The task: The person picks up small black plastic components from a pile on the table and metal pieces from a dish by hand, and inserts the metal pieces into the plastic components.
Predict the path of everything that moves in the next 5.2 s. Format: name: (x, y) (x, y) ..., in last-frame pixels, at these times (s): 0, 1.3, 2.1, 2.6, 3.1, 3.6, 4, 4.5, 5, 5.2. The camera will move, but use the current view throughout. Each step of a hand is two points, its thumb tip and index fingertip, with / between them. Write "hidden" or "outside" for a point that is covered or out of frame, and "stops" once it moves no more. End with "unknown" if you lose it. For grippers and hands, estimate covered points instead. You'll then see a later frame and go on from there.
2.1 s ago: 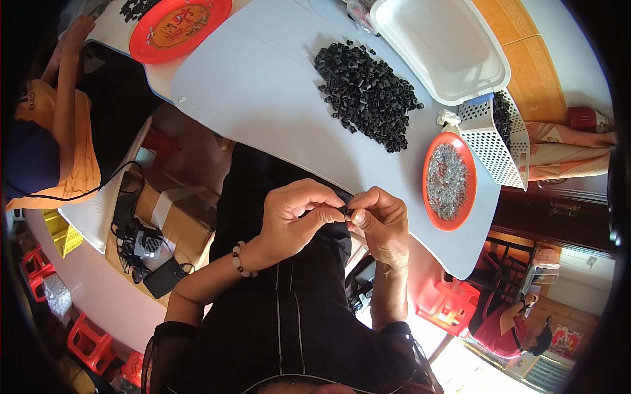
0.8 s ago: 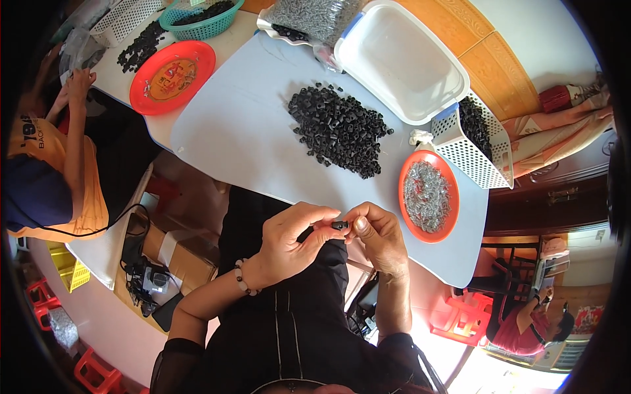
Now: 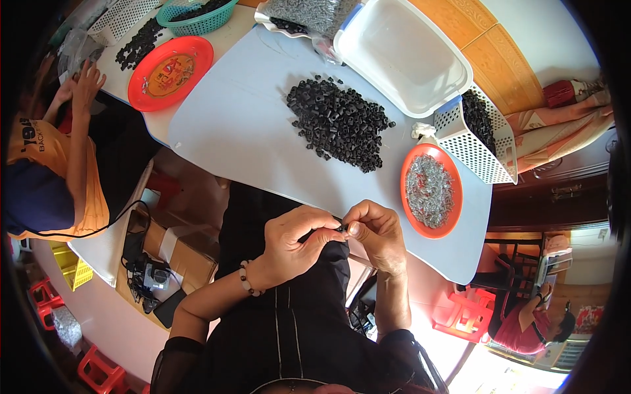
small black plastic assembly: (343, 229) (355, 213) hidden hidden hidden hidden hidden hidden hidden hidden
small black plastic component: hidden hidden hidden (395, 125) (338, 206) (335, 206) (336, 206) (347, 204) (362, 209) (357, 211)
small metal spring: hidden hidden hidden hidden hidden hidden hidden (424, 176) (371, 206) (364, 207)
left hand: (339, 232)/(335, 224) (349, 217)/(350, 209) (325, 206)/(329, 208) (322, 207)/(325, 207) (334, 209)/(336, 201) (333, 210)/(336, 203) (332, 207)/(340, 201) (341, 204)/(350, 198) (355, 211)/(363, 203) (350, 212)/(358, 204)
right hand: (346, 225)/(346, 223) (355, 223)/(361, 210) (454, 112)/(456, 108) (396, 129)/(397, 122) (344, 212)/(338, 196) (384, 205)/(381, 187) (416, 185)/(418, 179) (425, 180)/(428, 171) (375, 210)/(383, 196) (369, 210)/(377, 202)

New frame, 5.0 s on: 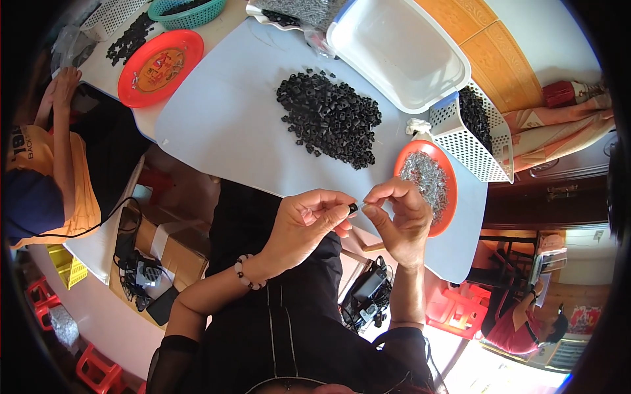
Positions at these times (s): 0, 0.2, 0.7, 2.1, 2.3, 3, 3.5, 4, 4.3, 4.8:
small black plastic component: (352, 208) (347, 210) (336, 209) (304, 199) (303, 199) (307, 198) (314, 206) (319, 218) (320, 222) (317, 225)
small black plastic component: hidden hidden hidden (372, 157) (372, 157) (373, 156) (358, 185) (334, 217) (332, 221) (327, 225)
left hand: (344, 210)/(353, 201) (340, 211)/(348, 202) (328, 209)/(339, 201) (292, 196)/(312, 199) (290, 197)/(309, 200) (295, 199)/(309, 199) (307, 210)/(316, 201) (316, 224)/(319, 210) (318, 230)/(319, 214) (315, 231)/(313, 219)
right hand: (365, 209)/(374, 195) (360, 209)/(368, 201) (365, 203)/(364, 193) (379, 163)/(378, 155) (381, 163)/(379, 155) (380, 161)/(377, 152) (362, 185)/(359, 176) (340, 217)/(335, 208) (336, 219)/(333, 212) (329, 224)/(326, 218)

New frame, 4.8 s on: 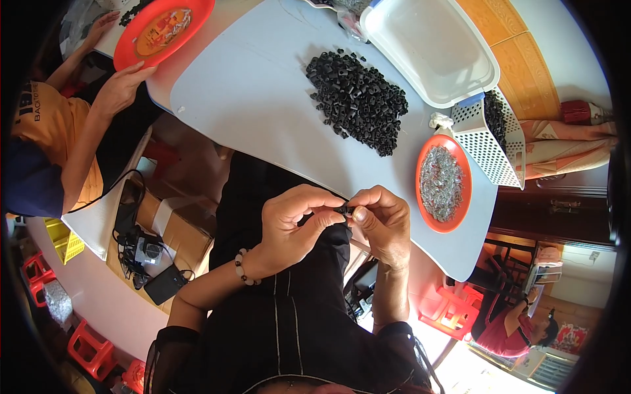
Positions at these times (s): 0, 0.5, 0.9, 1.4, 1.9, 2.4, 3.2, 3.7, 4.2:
small black plastic component: (350, 211) (346, 219) (339, 220) (337, 205) (342, 206) (347, 207) (341, 216) (341, 208) (346, 208)
right hand: (353, 210)/(350, 203) (347, 222)/(349, 219) (339, 221)/(342, 220) (338, 212)/(340, 198) (344, 210)/(347, 200) (349, 208)/(350, 202) (342, 219)/(345, 215) (345, 208)/(340, 203) (359, 202)/(325, 197)

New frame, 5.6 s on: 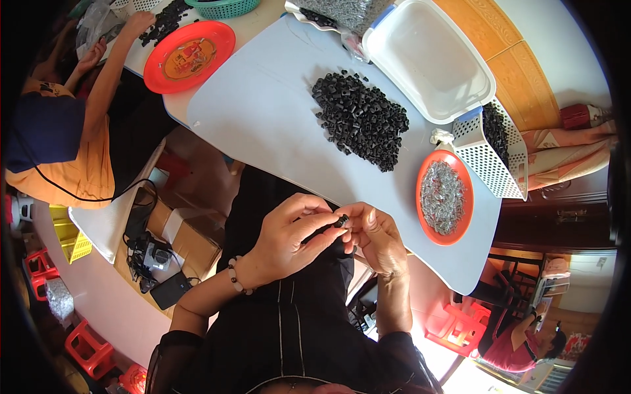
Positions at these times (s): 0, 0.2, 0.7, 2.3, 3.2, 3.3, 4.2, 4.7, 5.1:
small black plastic component: hidden hidden hidden (360, 205) (359, 216) (359, 216) (369, 215) (355, 226) (352, 214)
left hand: (336, 230)/(338, 216) (342, 233)/(346, 220) (349, 225)/(351, 216) (356, 204)/(362, 194) (356, 213)/(362, 209) (356, 213)/(362, 209) (362, 216)/(370, 210) (351, 213)/(358, 210) (345, 214)/(351, 210)
right hand: (372, 208)/(337, 216) (361, 220)/(350, 215) (476, 158)/(475, 155) (365, 210)/(365, 189) (436, 189)/(436, 187) (437, 188)/(437, 186) (376, 216)/(382, 208) (358, 229)/(359, 214) (408, 173)/(406, 161)

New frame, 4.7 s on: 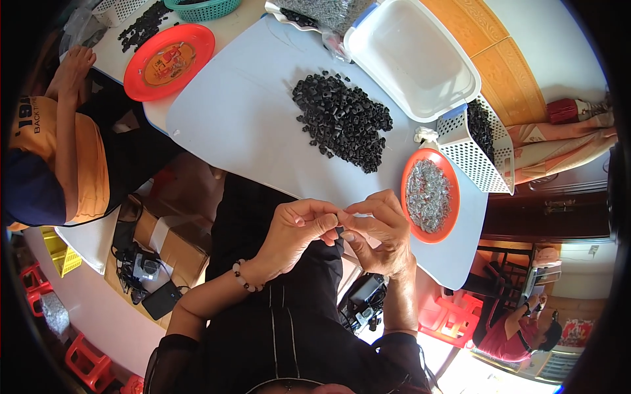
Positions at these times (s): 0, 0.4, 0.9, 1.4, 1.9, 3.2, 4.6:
small black plastic component: (339, 230) (336, 217) (331, 216) (334, 221) (330, 232) (325, 247) (321, 242)
small black plastic component: hidden hidden (381, 159) (353, 215) (339, 235) (329, 247) (327, 242)
left hand: (334, 217)/(342, 213) (328, 218)/(335, 213) (326, 217)/(331, 212) (328, 227)/(331, 216) (325, 238)/(327, 225) (322, 246)/(321, 239) (317, 245)/(317, 234)
right hand: (343, 232)/(343, 218) (391, 173)/(389, 161) (388, 166)/(386, 154) (356, 218)/(355, 207) (342, 237)/(343, 227) (325, 252)/(333, 245) (329, 247)/(333, 239)

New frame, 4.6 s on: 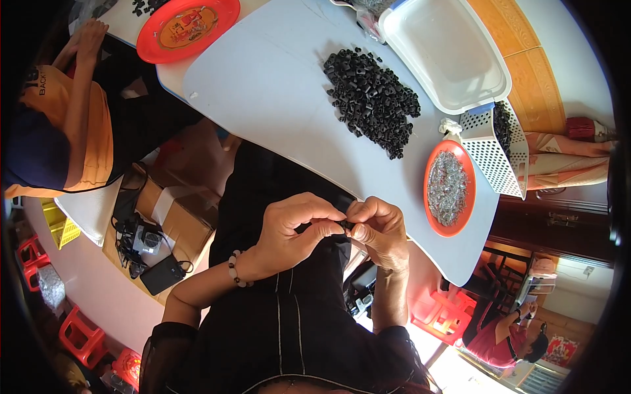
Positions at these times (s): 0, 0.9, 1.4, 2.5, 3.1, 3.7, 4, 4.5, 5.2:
small black plastic component: (343, 225) (342, 225) hidden (346, 189) (353, 197) (351, 206) (349, 212) (347, 222) (351, 213)
small black plastic component: (349, 226) (347, 225) hidden (352, 189) (361, 190) (366, 205) (356, 211) (351, 222) (356, 212)
left hand: (338, 227)/(340, 216) (335, 224)/(338, 217) (335, 226)/(338, 220) (339, 193)/(338, 181) (347, 200)/(344, 191) (343, 208)/(347, 199) (342, 212)/(343, 203) (339, 219)/(344, 216) (342, 210)/(350, 205)
right hand: (351, 231)/(355, 222) (348, 228)/(353, 227) (344, 229)/(354, 227) (348, 195)/(355, 185) (361, 193)/(366, 185) (374, 208)/(369, 200) (358, 214)/(357, 210) (348, 224)/(354, 223) (372, 209)/(346, 204)

